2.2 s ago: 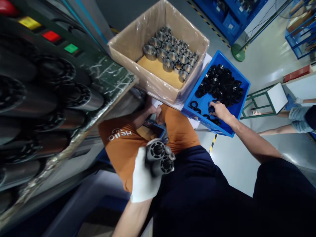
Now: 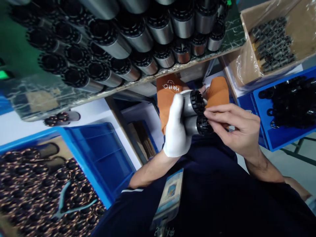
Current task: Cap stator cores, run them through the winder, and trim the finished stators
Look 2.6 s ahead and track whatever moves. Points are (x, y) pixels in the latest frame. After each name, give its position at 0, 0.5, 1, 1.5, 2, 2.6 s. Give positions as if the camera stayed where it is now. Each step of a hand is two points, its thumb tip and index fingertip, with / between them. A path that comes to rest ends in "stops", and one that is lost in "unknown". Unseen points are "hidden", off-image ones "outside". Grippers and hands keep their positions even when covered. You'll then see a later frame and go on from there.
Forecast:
bunch of steel stator cores: (194, 113) (164, 137) (43, 137) (40, 3) (57, 5) hidden
handful of black plastic end caps: (205, 124) (179, 145) hidden hidden hidden hidden
left hand: (179, 86)/(195, 95) (128, 114)/(164, 112) (76, 141)/(120, 109) (76, 26)/outside (90, 25)/outside (104, 155)/(109, 153)
right hand: (208, 121)/(201, 117) (186, 154)/(167, 143) unknown

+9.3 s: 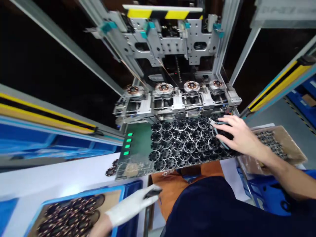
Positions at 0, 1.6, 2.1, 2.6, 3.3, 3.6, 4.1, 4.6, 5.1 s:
copper-wound stator: (132, 90) (106, 65) (137, 155) (139, 159) stops
copper-wound stator: (164, 88) (147, 74) (138, 140) (140, 147) stops
copper-wound stator: (192, 86) (192, 86) (192, 86) (191, 85) (191, 86) (192, 77) (122, 159) (129, 166) (126, 165)
copper-wound stator: (217, 84) (217, 84) (217, 84) (217, 84) (216, 83) (216, 82) (130, 155) (140, 139) (140, 139)
left hand: (160, 192)/(162, 185) (125, 78)/(107, 73) (142, 158)/(136, 156) (189, 88)/(187, 80) (193, 94)/(189, 86) (198, 81)/(187, 69) (126, 171)/(115, 170) (128, 173)/(130, 163) (192, 151)/(190, 149)
right hand: (216, 133)/(212, 125) (144, 92)/(160, 88) (137, 148)/(137, 141) (223, 81)/(227, 82) (218, 87)/(218, 82) (209, 76)/(216, 76) (142, 163)/(144, 155) (159, 153)/(154, 148) (205, 150)/(203, 147)

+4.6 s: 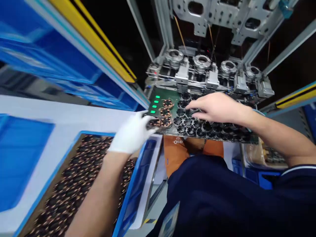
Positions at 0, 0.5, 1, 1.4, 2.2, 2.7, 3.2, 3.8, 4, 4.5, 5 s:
black-capped steel stator core: hidden (211, 116) (221, 51) (194, 57) (187, 58) (211, 66) (219, 95) (212, 93) (206, 89) (175, 31) (171, 41)
black-capped steel stator core: hidden (229, 121) (226, 69) (214, 71) (215, 73) (233, 78) (242, 91) (232, 95) (226, 93) (206, 47) (203, 57)
left hand: (158, 127)/(158, 120) (215, 126)/(212, 124) (198, 67)/(187, 51) (191, 70)/(179, 60) (186, 69)/(180, 59) (207, 98)/(200, 61) (220, 119)/(212, 85) (215, 111)/(202, 98) (209, 105)/(197, 98) (177, 59)/(172, 33) (176, 56)/(170, 45)
right hand: (195, 115)/(189, 111) (225, 129)/(224, 126) (221, 81)/(220, 66) (211, 79)/(212, 67) (210, 77)/(213, 67) (233, 89)/(232, 70) (243, 103)/(240, 85) (232, 104)/(231, 85) (226, 103)/(225, 85) (200, 55)/(204, 42) (197, 65)/(198, 54)

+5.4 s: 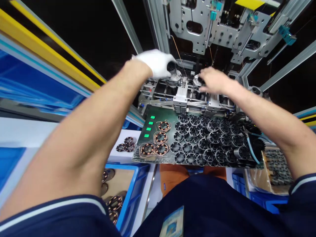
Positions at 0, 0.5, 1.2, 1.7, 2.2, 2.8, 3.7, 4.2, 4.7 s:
blue-handled cutting pliers: (252, 142) (252, 142) (252, 141) (283, 154) (255, 163) (258, 164) (262, 165) stops
black-capped steel stator core: (172, 68) (172, 76) (174, 74) (174, 74) (170, 75) stops
black-capped steel stator core: hidden hidden hidden hidden hidden (244, 149) (216, 91) (217, 82) hidden
black-capped steel stator core: hidden hidden hidden hidden hidden (256, 153) (249, 100) (254, 95) (255, 103)
left hand: (176, 78)/(172, 64) (178, 82)/(171, 64) (178, 71)/(169, 64) (186, 80)/(175, 71) unknown
right hand: (198, 91)/(196, 75) (230, 114)/(225, 98) (252, 134)/(251, 134) (288, 148)/(285, 146) (257, 158)/(259, 161) (251, 159)/(249, 157) (241, 105)/(247, 95) (246, 102)/(251, 89) (253, 108)/(255, 96)

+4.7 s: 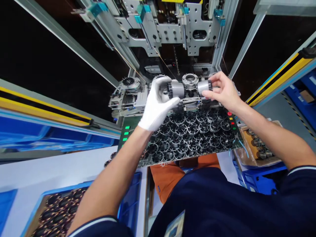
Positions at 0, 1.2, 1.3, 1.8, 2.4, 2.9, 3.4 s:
black-capped steel stator core: hidden (184, 119) (185, 114) (185, 77) (189, 71) (190, 71) hidden
black-capped steel stator core: (205, 88) (209, 116) (209, 111) (214, 75) (218, 71) (217, 74) (215, 79)
right hand: (200, 92)/(206, 80) (210, 129)/(212, 103) (210, 126)/(212, 101) (210, 85)/(213, 68) (215, 81)/(214, 70) (215, 83)/(211, 73) (213, 88)/(211, 71)

